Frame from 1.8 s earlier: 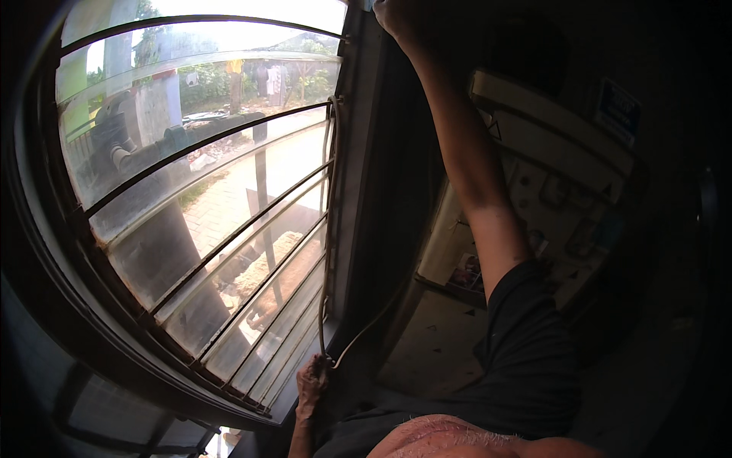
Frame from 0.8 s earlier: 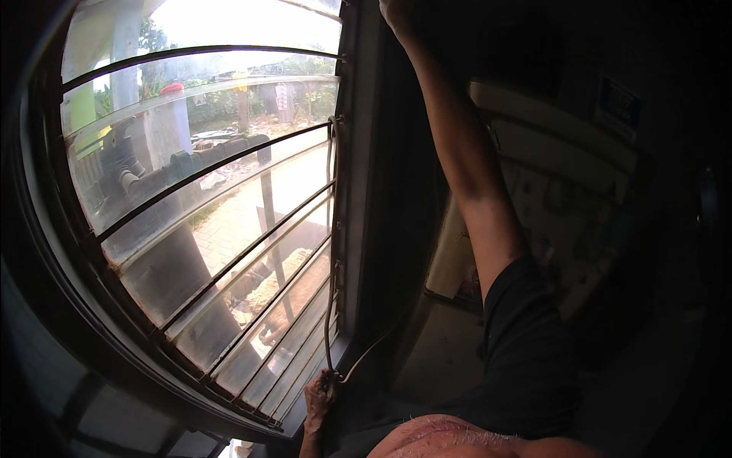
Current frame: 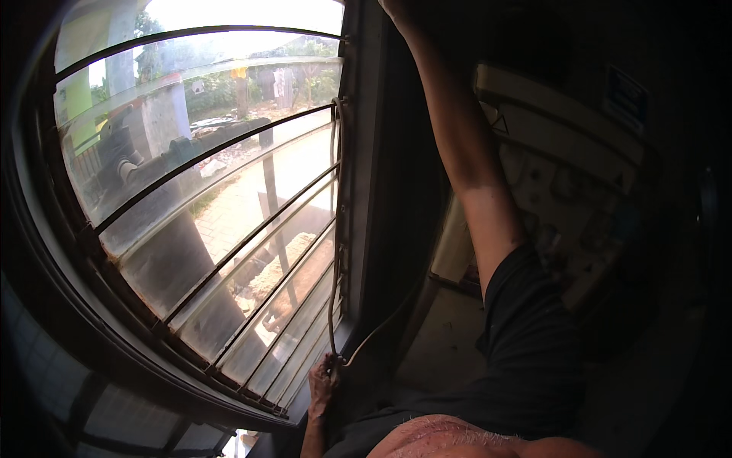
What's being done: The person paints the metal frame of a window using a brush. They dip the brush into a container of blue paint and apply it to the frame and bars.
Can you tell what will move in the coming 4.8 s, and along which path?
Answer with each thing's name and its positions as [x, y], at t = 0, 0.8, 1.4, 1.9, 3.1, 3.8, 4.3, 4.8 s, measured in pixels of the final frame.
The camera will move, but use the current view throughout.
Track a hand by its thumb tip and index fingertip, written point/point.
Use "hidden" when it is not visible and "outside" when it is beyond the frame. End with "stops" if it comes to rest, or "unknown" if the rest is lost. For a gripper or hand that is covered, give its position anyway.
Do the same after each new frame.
blue paintbrush: hidden [337, 32] hidden hidden hidden [364, 43] [359, 76] hidden
right hand: outside [337, 9]/outside outside outside [357, 3]/[363, 4] [384, 33]/[391, 32] [367, 76]/[374, 67] [377, 31]/[387, 23]

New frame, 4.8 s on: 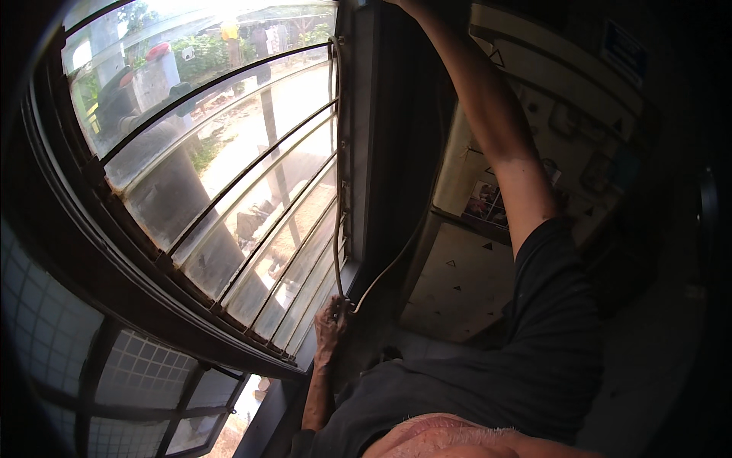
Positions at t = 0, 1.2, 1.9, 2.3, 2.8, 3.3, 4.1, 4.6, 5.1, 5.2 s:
blue paintbrush: hidden [356, 32] [363, 4] outside outside outside outside [356, 34] [356, 53] [356, 57]
beige electrical cable: [344, 299] [332, 301] [334, 296] [333, 299] [333, 300] [334, 297] [339, 298] [327, 298] [333, 296] [322, 300]
left hand: [346, 301]/[346, 302] [335, 303]/[336, 306] [337, 299]/[338, 302] [334, 300]/[337, 303] [335, 299]/[338, 302] [337, 297]/[337, 298] [341, 300]/[341, 299] [329, 299]/[333, 301] [335, 299]/[338, 299] [326, 302]/[328, 303]
right hand: outside [367, 28]/[370, 32] [376, 5]/[378, 8] outside [362, 1]/[363, 2] [370, 4]/[371, 5] outside [370, 36]/[372, 33] [388, 27]/[395, 31] [372, 39]/[377, 44]

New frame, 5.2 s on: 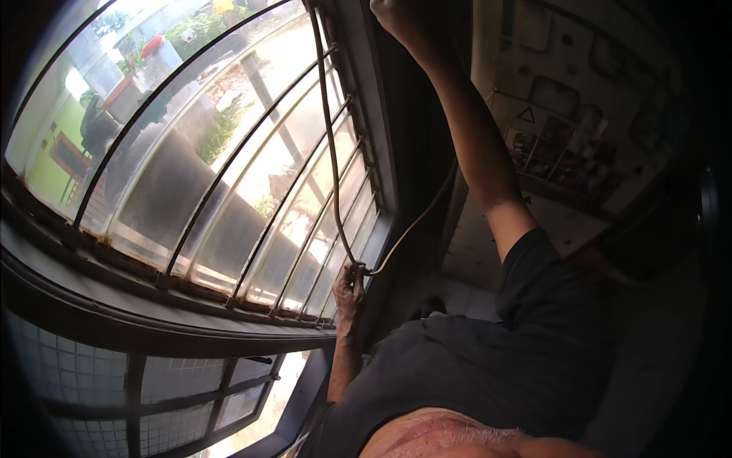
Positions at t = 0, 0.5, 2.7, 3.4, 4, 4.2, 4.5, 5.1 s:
blue paintbrush: outside [359, 19] [354, 28] [362, 33] [373, 75] [363, 63] [359, 74] [364, 89]
right hand: outside [374, 10]/[380, 14] [368, 43]/[371, 38] [377, 55]/[381, 56] [385, 86]/[387, 78] [380, 89]/[382, 80] [379, 99]/[381, 94] [379, 99]/[380, 99]

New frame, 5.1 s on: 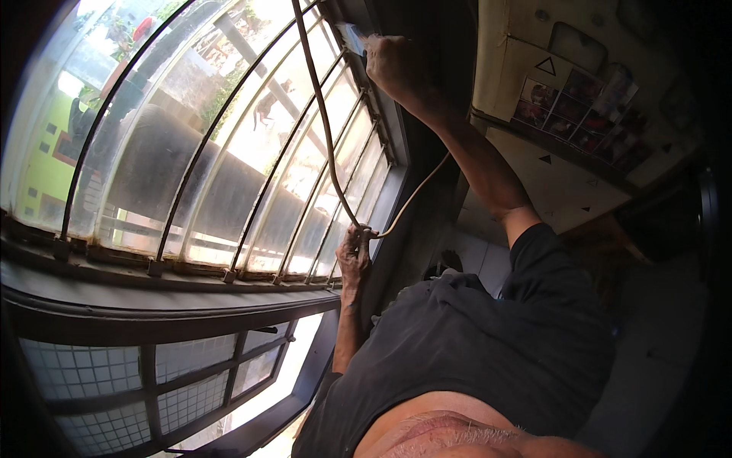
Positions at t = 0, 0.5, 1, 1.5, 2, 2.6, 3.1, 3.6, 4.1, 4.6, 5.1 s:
blue paintbrush: [355, 40] [345, 11] outside outside outside outside hidden hidden hidden outside [385, 32]
beige electrical cable: [359, 227] [360, 228] [362, 227] [367, 226] [371, 225] [375, 222] [374, 222] [378, 220] [379, 220] [364, 222] [353, 224]
left hand: [364, 230]/[369, 231] [368, 231]/[370, 230] [367, 228]/[369, 231] [371, 226]/[374, 227] [375, 228]/[376, 227] [377, 224]/[381, 226] [375, 226]/[376, 227] [379, 224]/[379, 223] [379, 224]/[378, 224] [369, 222]/[371, 222] [358, 226]/[361, 225]
right hand: [373, 49]/[373, 50] [370, 37]/[373, 37] outside outside outside unknown

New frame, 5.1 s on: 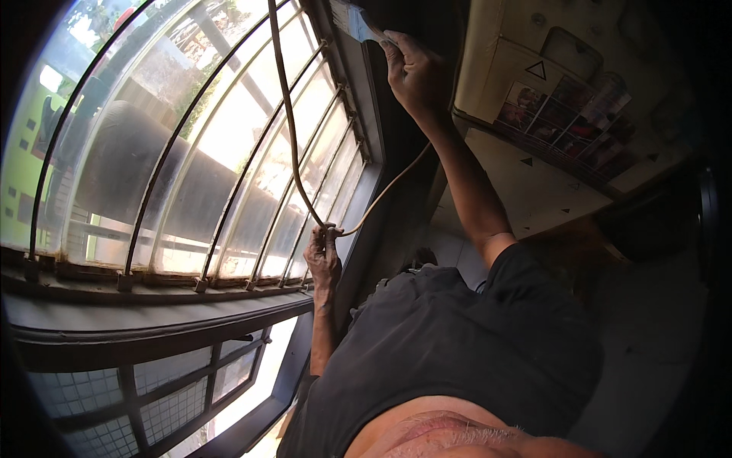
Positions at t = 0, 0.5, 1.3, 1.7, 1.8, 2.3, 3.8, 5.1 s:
blue paintbrush: [360, 26] [361, 66] [349, 73] [347, 76] [349, 80] [366, 126] [360, 108] [359, 124]
right hand: [384, 38]/[387, 29] [380, 85]/[382, 76] [360, 93]/[360, 81] [359, 91]/[358, 81] [359, 95]/[359, 85] [384, 140]/[385, 131] [367, 123]/[364, 111] [370, 143]/[369, 134]

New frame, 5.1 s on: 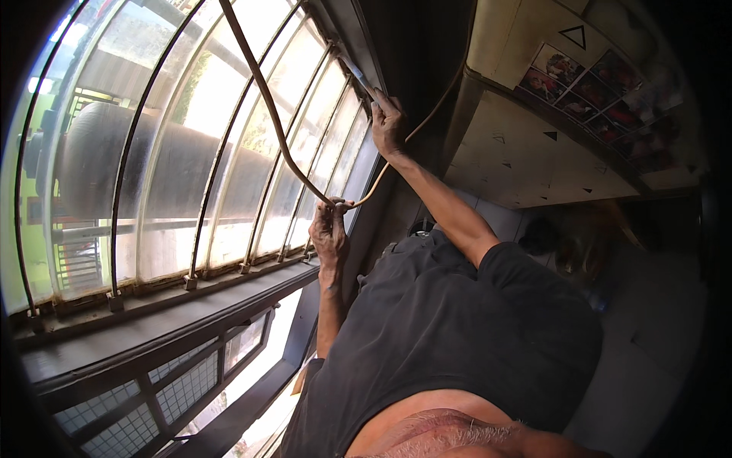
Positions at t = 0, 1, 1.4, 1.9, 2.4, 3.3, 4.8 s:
blue paintbrush: [361, 80] [363, 68] [363, 75] [362, 76] [365, 81] [410, 142] [464, 237]
beige electrical cable: [333, 204] [344, 199] [342, 199] [343, 199] [342, 197] [334, 186] [350, 203]
left hand: [338, 203]/[342, 202] [348, 201]/[350, 197] [346, 201]/[348, 198] [347, 200]/[348, 197] [347, 199]/[349, 196] [341, 189]/[344, 187] [350, 198]/[363, 198]
right hand: [375, 101]/[374, 91] [375, 96]/[375, 86] [369, 99]/[373, 86] [368, 103]/[374, 88] [370, 106]/[374, 91] [428, 168]/[430, 161] [472, 250]/[474, 248]

